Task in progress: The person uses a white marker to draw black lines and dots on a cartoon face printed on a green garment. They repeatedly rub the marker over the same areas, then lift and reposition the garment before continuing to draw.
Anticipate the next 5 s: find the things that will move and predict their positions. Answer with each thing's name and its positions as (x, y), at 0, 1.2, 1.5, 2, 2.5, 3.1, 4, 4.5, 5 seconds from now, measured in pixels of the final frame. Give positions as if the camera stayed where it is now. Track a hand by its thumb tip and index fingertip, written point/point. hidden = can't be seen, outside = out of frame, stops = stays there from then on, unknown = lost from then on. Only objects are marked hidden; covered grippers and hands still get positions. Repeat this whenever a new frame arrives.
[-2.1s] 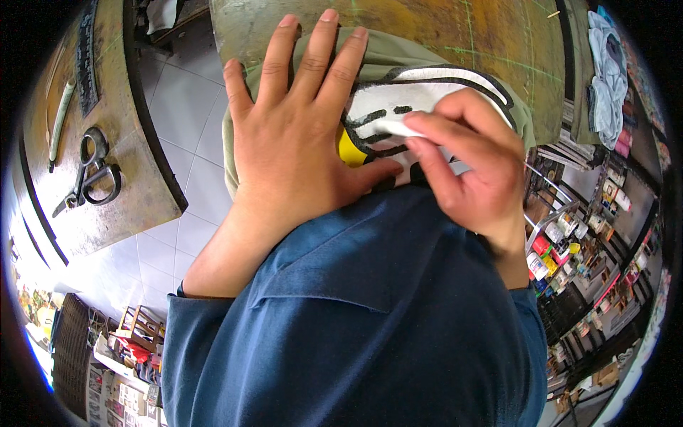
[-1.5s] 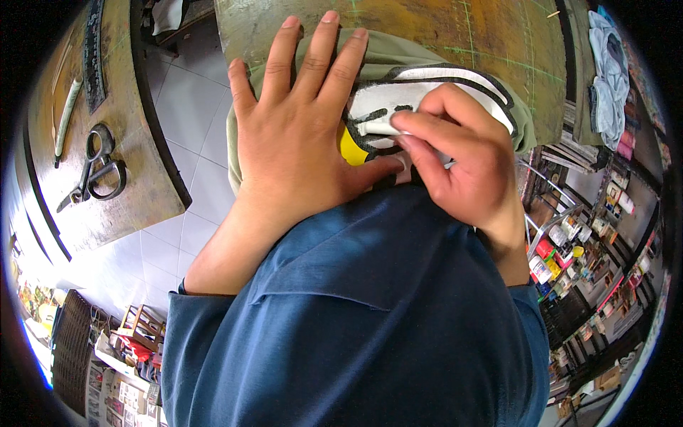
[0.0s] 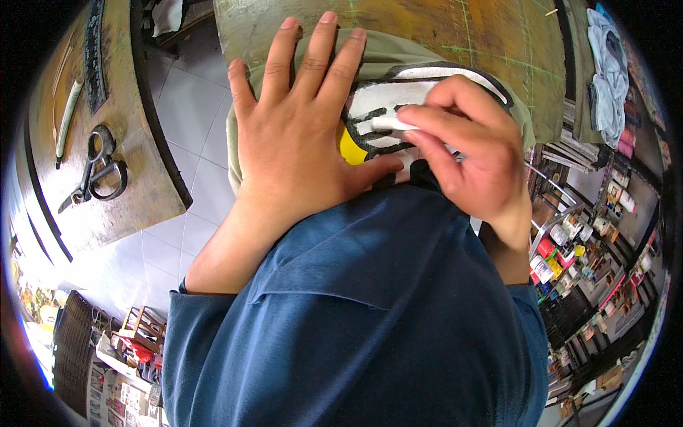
white marker stick: (400, 124) (440, 121) (420, 126) (426, 135) (423, 123) (423, 125) (425, 139) (428, 144) (404, 152)
right hand: (412, 133)/(406, 117) (449, 132)/(446, 115) (432, 135)/(426, 116) (440, 139)/(434, 124) (439, 132)/(432, 116) (432, 136)/(428, 122) (438, 146)/(431, 128) (439, 152)/(430, 132) (420, 156)/(410, 139)

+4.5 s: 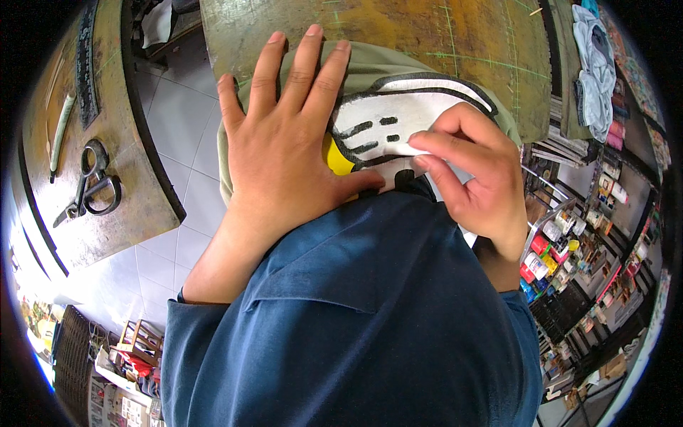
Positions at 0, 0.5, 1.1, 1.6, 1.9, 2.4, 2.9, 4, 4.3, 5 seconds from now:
white marker stick: (414, 149) (391, 159) (402, 152) (418, 148) (410, 150) (430, 145) (467, 155) (426, 151) (428, 146) (427, 126)
right hand: (426, 157)/(415, 138) (407, 162)/(396, 145) (418, 158)/(408, 142) (428, 155)/(422, 139) (424, 156)/(418, 139) (441, 154)/(435, 135) (477, 152)/(450, 128) (436, 166)/(434, 147) (438, 156)/(436, 141) (438, 135)/(435, 121)

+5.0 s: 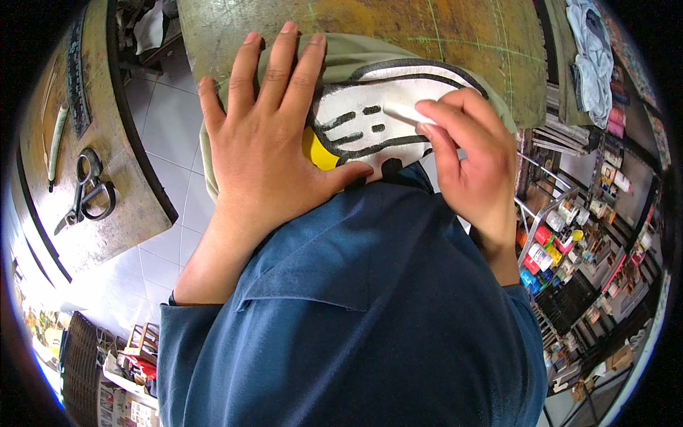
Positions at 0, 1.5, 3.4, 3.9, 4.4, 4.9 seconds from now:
white marker stick: (414, 114) (417, 106) (416, 118) (492, 79) (488, 59) (540, 180)
green T-shirt with cartoon print: (355, 111) hidden (357, 118) (359, 112) (371, 127) (381, 204)
right hand: (427, 124)/(422, 109) (431, 118)/(426, 105) (429, 128)/(422, 114) (491, 98)/(490, 71) (488, 76)/(494, 61) (540, 199)/(530, 156)

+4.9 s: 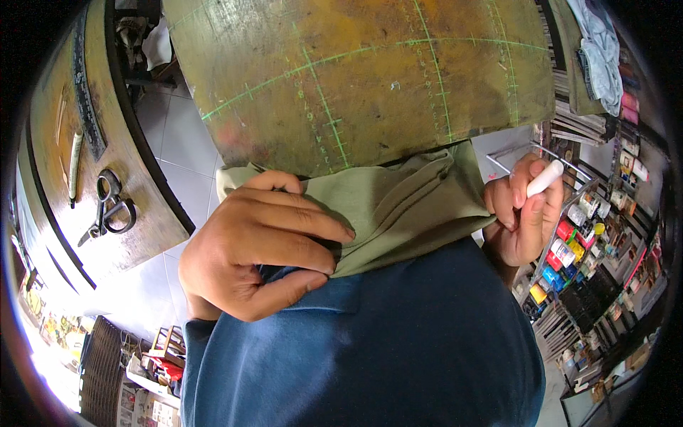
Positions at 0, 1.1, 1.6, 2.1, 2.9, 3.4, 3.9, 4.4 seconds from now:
white marker stick: (543, 179) (563, 223) hidden outside (443, 53) (422, 55) (396, 56) (391, 56)
green T-shirt with cartoon print: (374, 213) (410, 222) (579, 294) (374, 78) (385, 76) (380, 77) (377, 81) hidden
left hand: (320, 275)/(322, 266) (353, 291)/(337, 256) outside outside (399, 124)/(379, 0) (390, 112)/(396, 0) (369, 86)/outside unknown
right hand: (543, 199)/(532, 154) (552, 242)/(556, 220) unknown

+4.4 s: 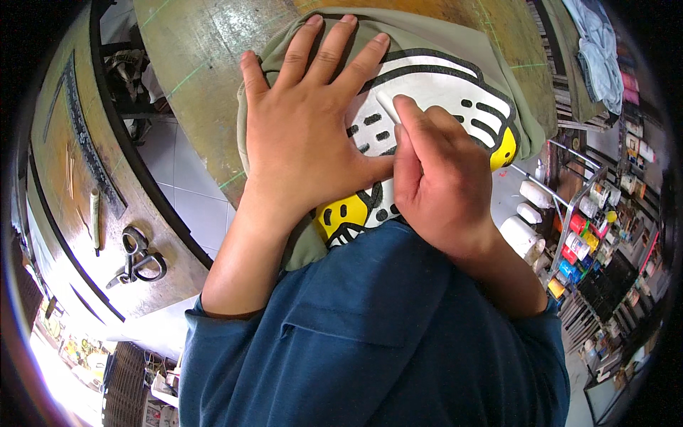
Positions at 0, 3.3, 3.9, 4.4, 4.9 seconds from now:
white marker stick: (391, 108) (403, 125) (417, 119) (432, 108) (415, 106)
right hand: (406, 133)/(404, 98) (426, 134)/(415, 105) (423, 140)/(416, 107) (440, 129)/(436, 100) (422, 127)/(414, 99)

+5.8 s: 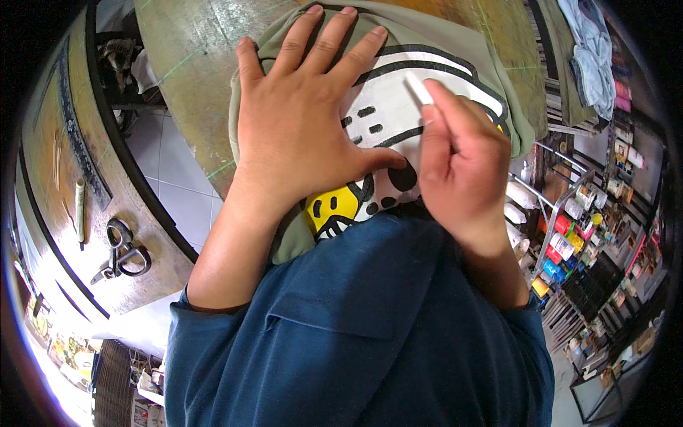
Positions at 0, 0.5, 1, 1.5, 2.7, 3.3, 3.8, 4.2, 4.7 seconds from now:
white marker stick: (419, 91) (413, 90) (372, 100) (413, 89) (367, 104) (381, 103) (473, 46) (480, 49) (479, 50)
green T-shirt with cartoon print: hidden (375, 123) (372, 123) (376, 124) (366, 123) (373, 124) (393, 126) (395, 117) (390, 117)
right hand: (424, 115)/(420, 88) (417, 107)/(412, 82) (394, 120)/(385, 84) (414, 116)/(414, 80) (387, 123)/(380, 90) (391, 128)/(384, 91) (477, 68)/(476, 35) (483, 74)/(478, 43) (482, 74)/(478, 44)

